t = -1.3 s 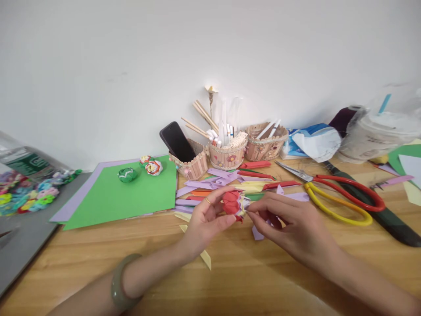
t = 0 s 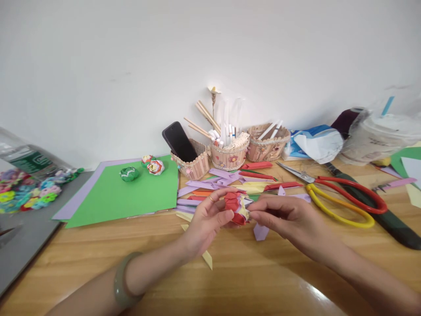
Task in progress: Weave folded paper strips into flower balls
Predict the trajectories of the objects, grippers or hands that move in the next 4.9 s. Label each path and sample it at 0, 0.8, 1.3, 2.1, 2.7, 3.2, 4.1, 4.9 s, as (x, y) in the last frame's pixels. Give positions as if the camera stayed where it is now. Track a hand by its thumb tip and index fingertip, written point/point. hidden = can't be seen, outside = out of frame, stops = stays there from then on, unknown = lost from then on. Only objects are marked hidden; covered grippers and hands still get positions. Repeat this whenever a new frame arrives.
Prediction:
left hand: (235, 211)/(233, 190) (235, 209)/(240, 191) (237, 217)/(238, 189) (241, 222)/(238, 194) (239, 220)/(238, 193) (241, 222)/(232, 191) (246, 231)/(239, 195) (246, 230)/(238, 195)
right hand: (247, 212)/(246, 223) (251, 212)/(253, 228) (262, 197)/(262, 217) (256, 216)/(250, 219) (259, 204)/(256, 225) (253, 207)/(249, 215) (260, 210)/(255, 219) (258, 208)/(255, 221)

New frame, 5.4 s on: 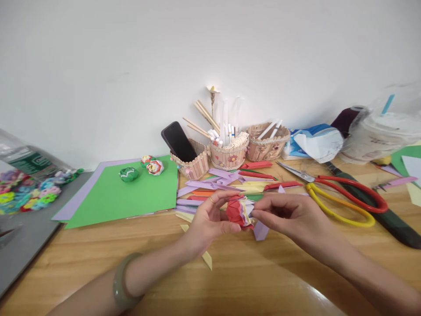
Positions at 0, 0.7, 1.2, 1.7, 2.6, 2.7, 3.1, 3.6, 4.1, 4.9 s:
red, yellow and purple paper flower ball: (241, 212) (239, 218) (237, 220) (238, 213) (239, 214) (237, 213) (235, 210) (236, 212) stops
left hand: (246, 232)/(238, 195) (223, 202)/(243, 198) (224, 198)/(247, 219) (234, 215)/(241, 194) (231, 209)/(241, 192) (231, 209)/(239, 192) (232, 208)/(236, 190) (234, 211)/(240, 193) stops
right hand: (250, 210)/(253, 222) (262, 208)/(255, 212) (261, 221)/(250, 222) (256, 217)/(253, 225) (258, 214)/(254, 221) (257, 216)/(252, 220) (253, 214)/(249, 220) (256, 215)/(248, 218) (254, 215)/(250, 219) (248, 214)/(248, 225)

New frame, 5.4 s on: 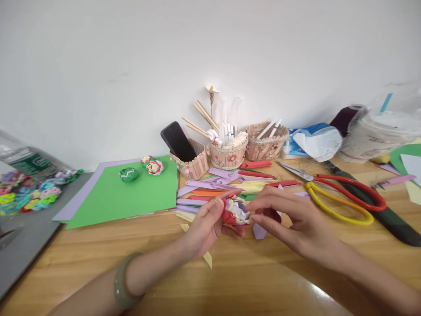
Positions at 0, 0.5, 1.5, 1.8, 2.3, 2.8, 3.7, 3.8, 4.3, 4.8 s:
red, yellow and purple paper flower ball: (236, 212) (238, 209) (236, 210) (236, 210) (237, 211) (237, 213) (238, 215) (238, 215) (238, 215) (235, 222)
left hand: (223, 199)/(238, 189) (238, 213)/(237, 191) (238, 213)/(233, 194) (238, 214)/(234, 195) (239, 215)/(235, 195) (233, 207)/(237, 201) (236, 209)/(237, 205) (236, 209)/(237, 205) (225, 199)/(243, 207) (226, 197)/(246, 218)
right hand: (253, 214)/(247, 214) (254, 213)/(252, 224) (254, 207)/(249, 218) (247, 207)/(251, 224) (246, 212)/(250, 225) (252, 213)/(248, 219) (253, 215)/(251, 222) (254, 214)/(253, 224) (263, 210)/(254, 209) (245, 234)/(233, 209)

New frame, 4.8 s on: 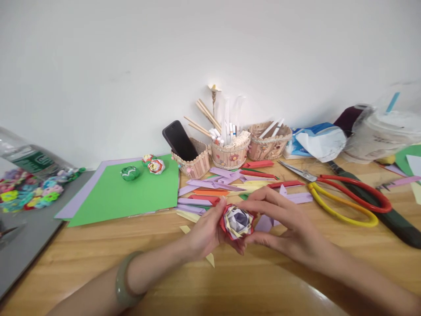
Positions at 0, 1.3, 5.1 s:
red, yellow and purple paper flower ball: (237, 222) (217, 191) (143, 169)
left hand: (227, 197)/(248, 218) (226, 205)/(221, 170) (129, 174)/(122, 161)
right hand: (247, 235)/(236, 209) (246, 207)/(237, 186) unknown

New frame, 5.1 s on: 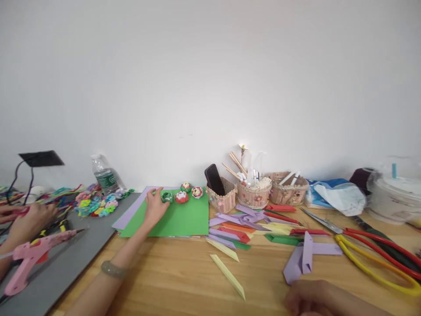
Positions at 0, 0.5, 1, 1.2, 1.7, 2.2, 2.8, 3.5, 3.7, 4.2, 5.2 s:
bunch of folded purple paper strips: (249, 213) (249, 213) (247, 216) (257, 219) (254, 222) (234, 220) (256, 229) (254, 232) (255, 233) (256, 232) (253, 229)
left hand: (167, 200)/(165, 189) (178, 202)/(184, 190) (234, 216)/(242, 216) (251, 221)/(255, 222) (263, 222)/(263, 229) (239, 201)/(241, 205) (247, 217)/(253, 215) (258, 222)/(258, 219) (258, 223)/(259, 221) (261, 226)/(266, 227) (260, 226)/(260, 225)

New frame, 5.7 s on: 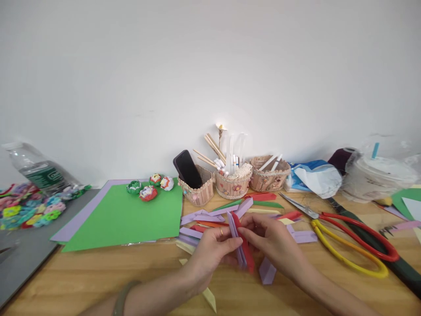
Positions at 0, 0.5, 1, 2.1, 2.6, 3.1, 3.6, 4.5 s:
bunch of folded purple paper strips: (236, 239) (234, 238) (227, 225) hidden (218, 214) (212, 206) (204, 197) (226, 224)
folded red paper strip: (245, 243) (239, 245) (231, 226) hidden (218, 215) (213, 205) (206, 195) (228, 223)
folded green paper strip: (230, 205) (230, 205) (230, 205) (230, 205) (235, 200) (242, 194) (249, 187) (231, 218)
left hand: (247, 237)/(251, 236) (247, 236)/(249, 237) (238, 223)/(239, 219) unknown
right hand: (238, 229)/(238, 234) (237, 231)/(226, 232) (245, 224)/(235, 210) (254, 201)/(250, 196) (238, 205)/(232, 207) unknown

